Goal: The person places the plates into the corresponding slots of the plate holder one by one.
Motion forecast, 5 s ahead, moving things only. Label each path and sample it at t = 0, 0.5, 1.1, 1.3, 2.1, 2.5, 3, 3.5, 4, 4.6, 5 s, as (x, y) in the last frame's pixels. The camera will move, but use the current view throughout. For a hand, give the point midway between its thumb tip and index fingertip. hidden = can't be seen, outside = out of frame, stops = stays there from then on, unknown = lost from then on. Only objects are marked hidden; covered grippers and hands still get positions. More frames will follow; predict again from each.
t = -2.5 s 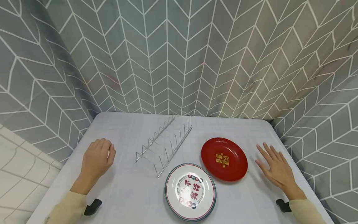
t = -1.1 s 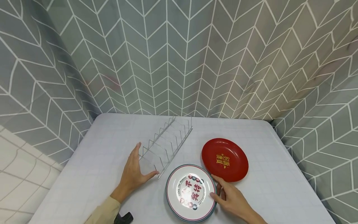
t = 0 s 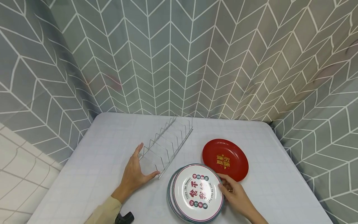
white plate with red characters: (199, 192) (206, 188) (210, 183) (213, 173) (191, 130) (178, 127) (168, 136) (165, 140) stops
right hand: (216, 182) (224, 173) (228, 170) (229, 162) (206, 119) (187, 115) (175, 125) (171, 130) (169, 131) (182, 127) (196, 151)

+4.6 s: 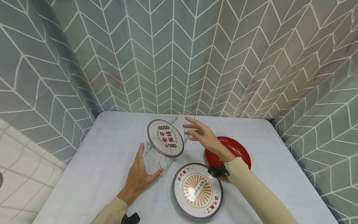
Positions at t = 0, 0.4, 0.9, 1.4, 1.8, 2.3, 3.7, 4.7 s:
red plate with gold characters: (228, 157) (228, 157) (228, 157) (228, 157) (228, 157) (232, 154) (236, 151) (236, 151)
right hand: (185, 125) (199, 149) (206, 164) (211, 165) (208, 165) (211, 163) (207, 174) (209, 168)

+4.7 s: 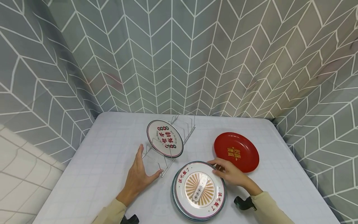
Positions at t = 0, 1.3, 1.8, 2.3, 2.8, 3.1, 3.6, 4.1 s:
white plate with orange sunburst: (200, 190) (211, 174) (214, 165) (215, 134) (204, 114) (193, 114) (184, 121) (176, 126)
right hand: (209, 169) (226, 160) (229, 151) (234, 122) (220, 101) (205, 101) (193, 108) (183, 114)

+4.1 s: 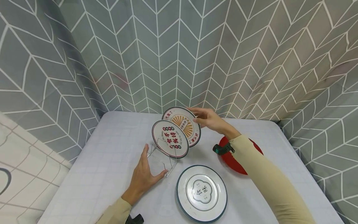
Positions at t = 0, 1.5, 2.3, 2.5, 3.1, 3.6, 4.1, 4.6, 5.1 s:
white plate with thin blue rim and flower outline: (202, 192) (202, 192) (202, 192) (202, 192) (202, 193) (203, 193) (204, 190) (207, 186) (207, 186)
right hand: (189, 115) (186, 119) (203, 168) (203, 171) (207, 173) (207, 173) (209, 169) (214, 165) (214, 164)

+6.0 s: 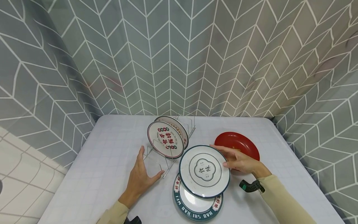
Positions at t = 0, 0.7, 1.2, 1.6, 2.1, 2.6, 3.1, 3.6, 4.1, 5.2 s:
white plate with thin blue rim and flower outline: (205, 171) (216, 139) (207, 111) (195, 115) (183, 119) (175, 126) stops
right hand: (216, 158) (234, 128) (223, 100) (207, 104) (193, 110) (181, 119) (181, 120) (182, 120) (194, 116) (201, 165)

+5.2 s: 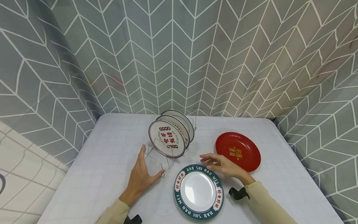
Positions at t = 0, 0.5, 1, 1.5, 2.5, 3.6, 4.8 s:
plate with wide teal lettered rim: (198, 192) (198, 192) (199, 192) (199, 192) (201, 183) (205, 175) (212, 138)
right hand: (203, 164) (202, 172) (202, 172) (202, 172) (205, 162) (217, 158) (231, 126)

